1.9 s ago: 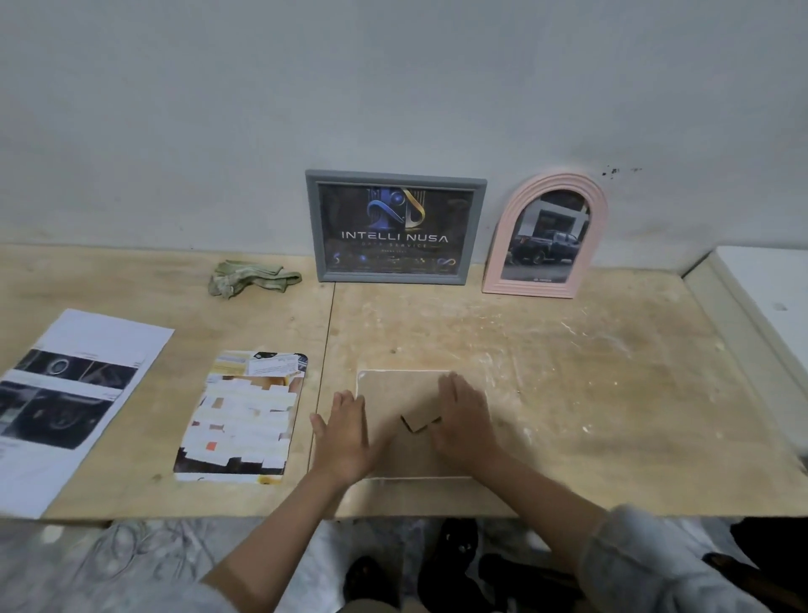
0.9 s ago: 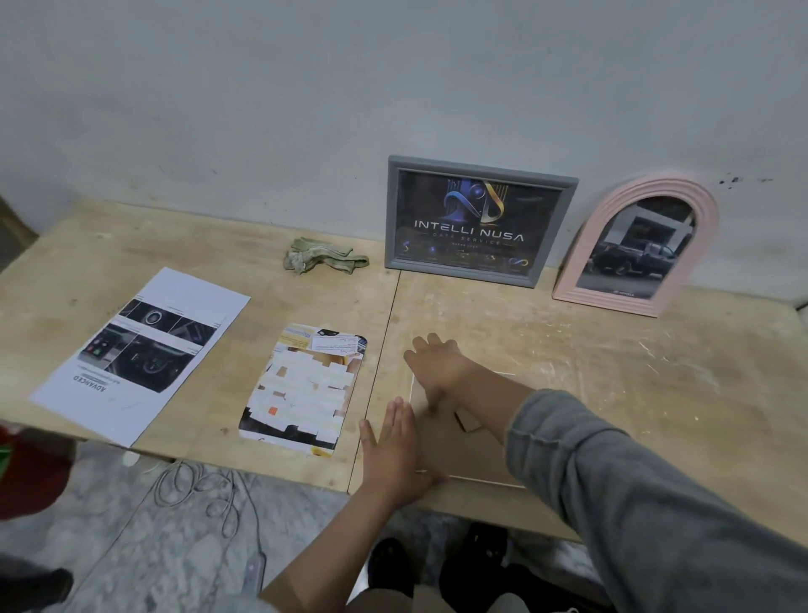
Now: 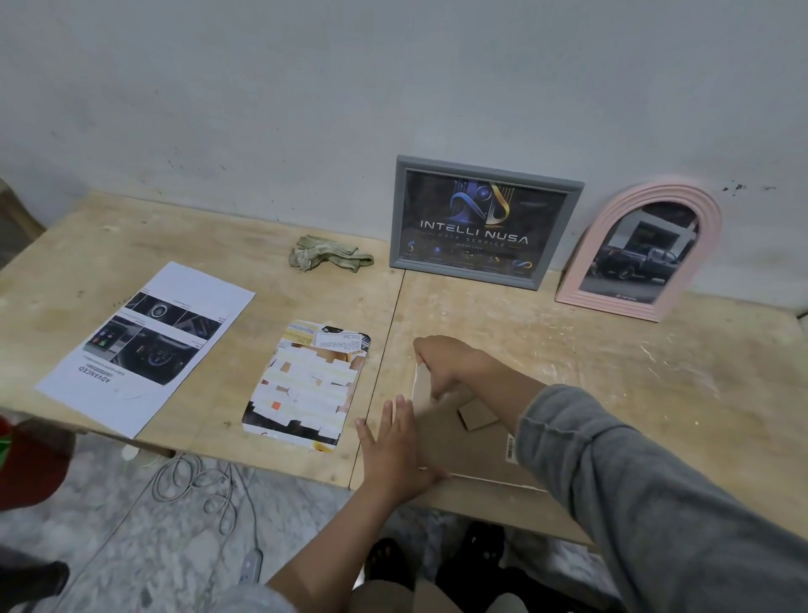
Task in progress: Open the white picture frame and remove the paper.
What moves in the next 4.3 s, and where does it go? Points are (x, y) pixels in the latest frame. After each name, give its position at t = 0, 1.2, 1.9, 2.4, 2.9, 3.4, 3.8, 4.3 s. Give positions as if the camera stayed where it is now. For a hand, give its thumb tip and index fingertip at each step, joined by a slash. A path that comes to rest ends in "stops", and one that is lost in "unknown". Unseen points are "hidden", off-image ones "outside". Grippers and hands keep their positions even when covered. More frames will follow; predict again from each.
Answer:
brown backing board: (477, 425) (477, 422) (474, 421) (483, 421) (496, 425) (501, 415) (494, 407) (510, 395)
left hand: (448, 466)/(403, 394) (446, 464)/(401, 400) (448, 466)/(402, 403) (445, 465)/(405, 411) (462, 431)/(430, 429) (448, 414)/(435, 416) (434, 412)/(432, 406) (450, 389)/(446, 380)
right hand: (432, 403)/(424, 361) (430, 396)/(426, 360) (431, 395)/(427, 360) (475, 400)/(487, 374) (530, 439)/(556, 428) (530, 447)/(559, 443) (523, 449)/(548, 441) (559, 404)/(575, 400)

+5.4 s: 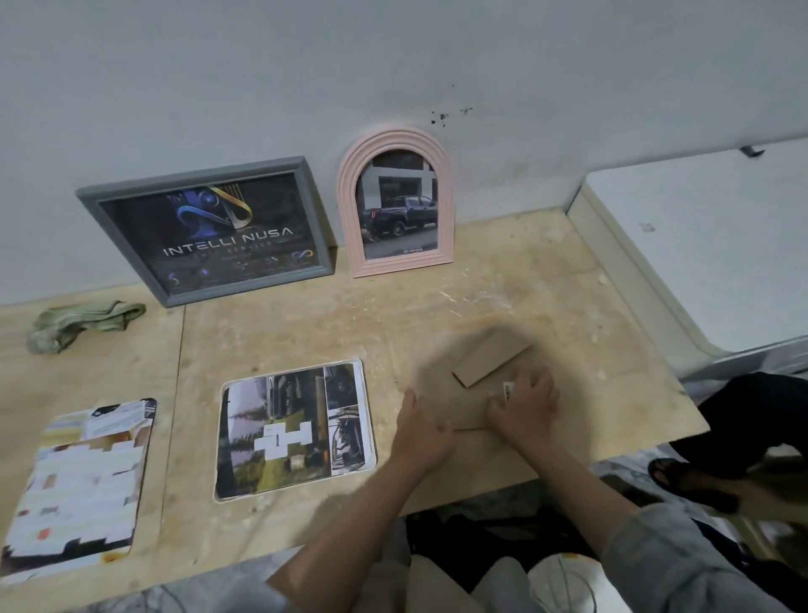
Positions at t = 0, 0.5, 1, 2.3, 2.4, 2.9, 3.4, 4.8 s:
dark photo paper with white cross patch: (293, 427) (293, 427) (293, 427) (295, 427) (295, 427) (294, 405) (221, 430) outside
left hand: (446, 420)/(425, 403) (286, 418)/(278, 403) (253, 430)/(244, 409) (257, 429)/(238, 390) (259, 428)/(237, 390) (240, 406)/(231, 418) (153, 479)/(153, 487) outside
right hand: (496, 398)/(518, 375) (362, 411)/(366, 382) (331, 405)/(346, 366) (337, 395)/(341, 368) (341, 390)/(345, 368) (345, 361)/(343, 356) (267, 390)/(260, 375) outside

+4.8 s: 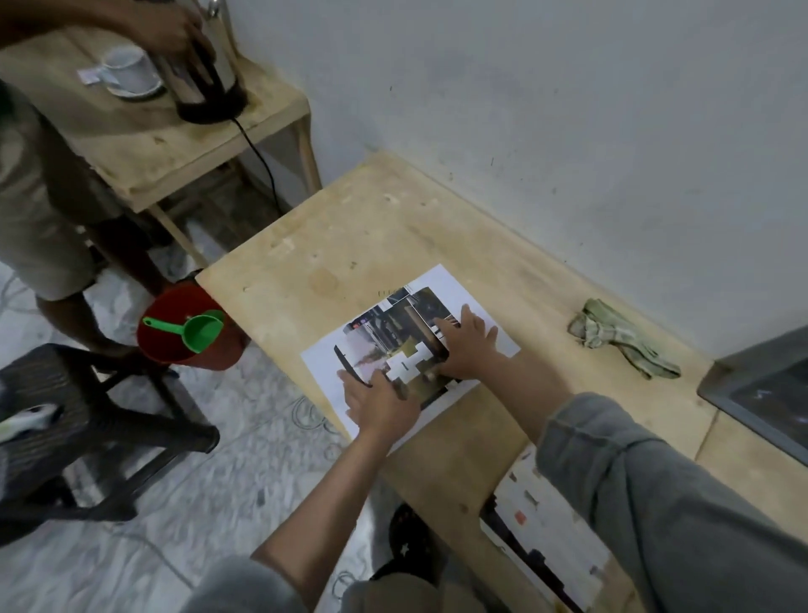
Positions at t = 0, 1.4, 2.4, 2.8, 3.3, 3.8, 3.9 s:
photo paper with white-patched back: (549, 528) (561, 517) (675, 542) outside outside outside outside
left hand: (408, 391)/(387, 384) (554, 582)/(522, 565) (606, 526)/(592, 518) outside outside outside/(755, 609) outside
right hand: (433, 369)/(435, 320) (598, 519)/(597, 470) (765, 516)/(763, 487) outside outside outside outside

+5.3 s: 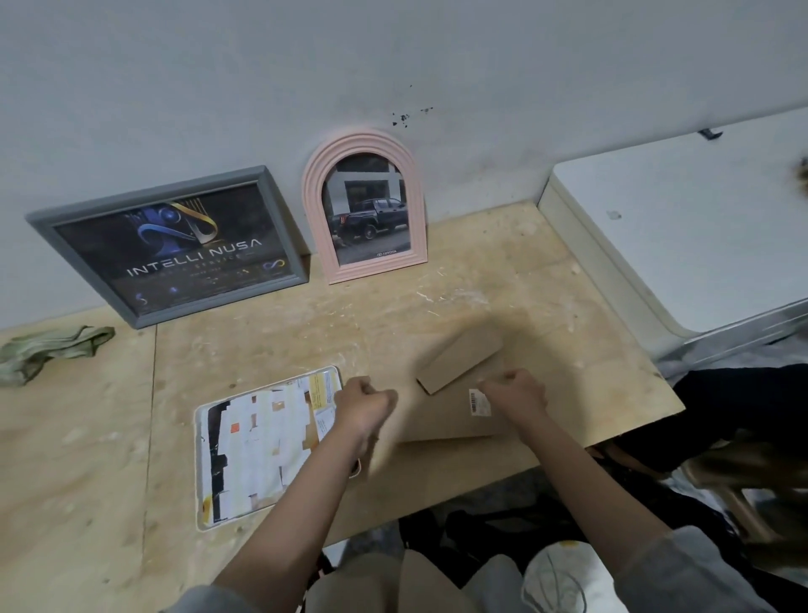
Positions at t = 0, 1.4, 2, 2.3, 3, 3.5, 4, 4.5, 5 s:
brown backing board: (444, 386) (272, 442) (272, 439) stops
left hand: (389, 394)/(382, 383) (223, 467)/(196, 460) (233, 492)/(205, 479) (237, 487)/(207, 478) (238, 494)/(197, 484) (242, 525)/(195, 418) (237, 521)/(208, 416) (237, 524)/(210, 419) (237, 520)/(234, 400)
right hand: (477, 379)/(503, 377) (316, 444)/(331, 430) (326, 466)/(332, 420) (332, 459)/(333, 401) (323, 477)/(335, 404) (323, 477)/(325, 370) (339, 482)/(306, 373) (342, 472)/(318, 381) (346, 480)/(280, 396)

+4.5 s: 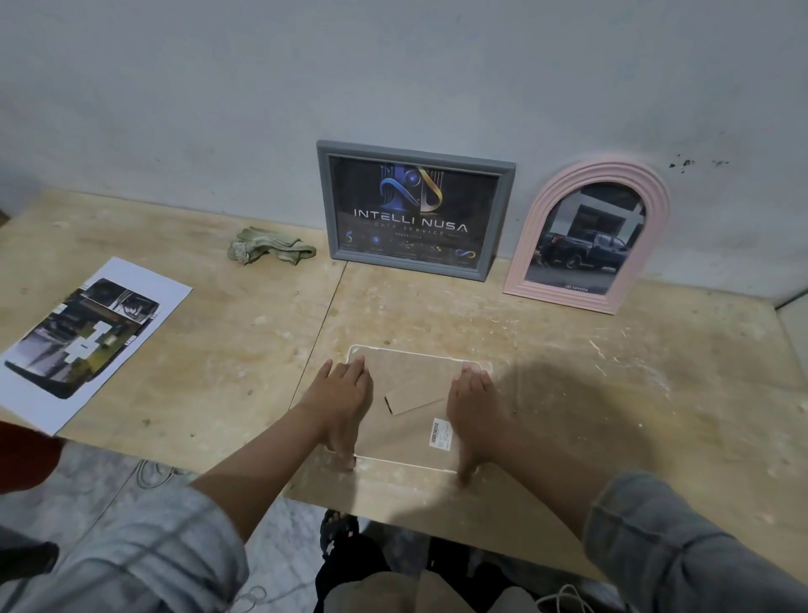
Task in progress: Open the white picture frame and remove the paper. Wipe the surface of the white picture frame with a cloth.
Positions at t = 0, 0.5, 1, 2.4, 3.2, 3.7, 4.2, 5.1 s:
white picture frame: (412, 408) (412, 408) (412, 408) (416, 363) (405, 310) (269, 322) (150, 285) (94, 246)
brown backing board: (412, 408) (412, 408) (412, 408) (416, 352) hidden hidden hidden hidden
photo paper with white-patched back: hidden hidden hidden hidden (405, 308) (274, 321) (158, 286) (104, 248)
left hand: (353, 461)/(365, 362) (354, 458)/(391, 356) (347, 434)/(402, 361) (355, 335)/(349, 338) (327, 290)/(338, 321) (209, 335)/(227, 351) (105, 301)/(112, 319) (44, 265)/(53, 276)
right hand: (454, 473)/(464, 378) (456, 483)/(428, 373) (466, 460)/(423, 398) (451, 386)/(448, 379) (458, 289)/(451, 306) (322, 282)/(308, 304) (207, 252)/(199, 278) (258, 256)/(248, 241)

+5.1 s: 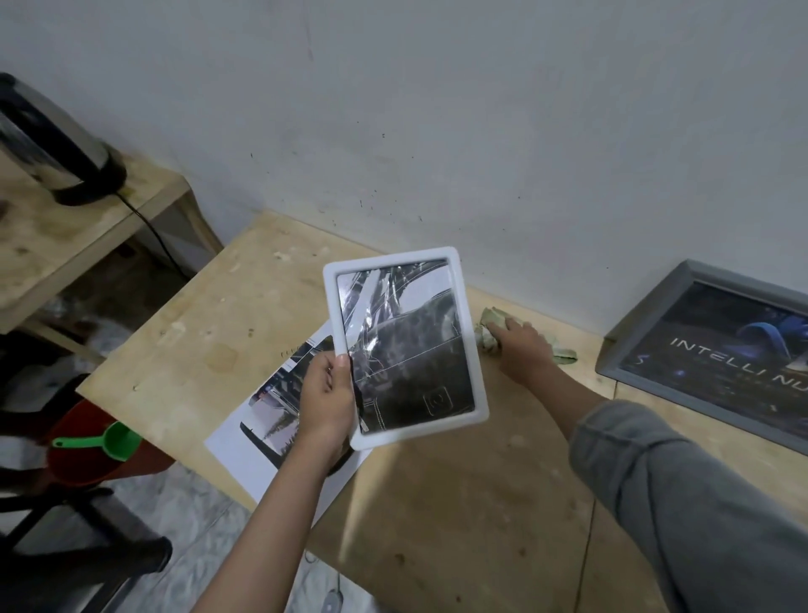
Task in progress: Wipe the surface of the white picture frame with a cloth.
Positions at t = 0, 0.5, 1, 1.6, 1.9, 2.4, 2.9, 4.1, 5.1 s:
white picture frame: (405, 348) (455, 372) (697, 467) (720, 510) (689, 463) (655, 410) (598, 402) (668, 437) outside
photo paper with white-patched back: (405, 346) (455, 371) (697, 467) (720, 510) (689, 463) (655, 410) (598, 402) (668, 437) outside
crumpled green cloth: (511, 335) (554, 279) (717, 382) (730, 495) (717, 534) (771, 422) (630, 426) (667, 330) outside
left hand: (341, 355)/(352, 373) (387, 362)/(398, 379) (601, 438)/(617, 465) (620, 480)/(643, 511) (597, 436)/(617, 460) (560, 376)/(576, 393) (517, 370)/(525, 385) (552, 375)/(567, 404) (648, 255)/(663, 321)
right hand: (506, 349)/(489, 324) (583, 301)/(564, 266) (756, 419)/(747, 373) (775, 539)/(767, 497) (777, 584)/(744, 530) outside (676, 475)/(656, 424) (725, 404)/(678, 332) outside

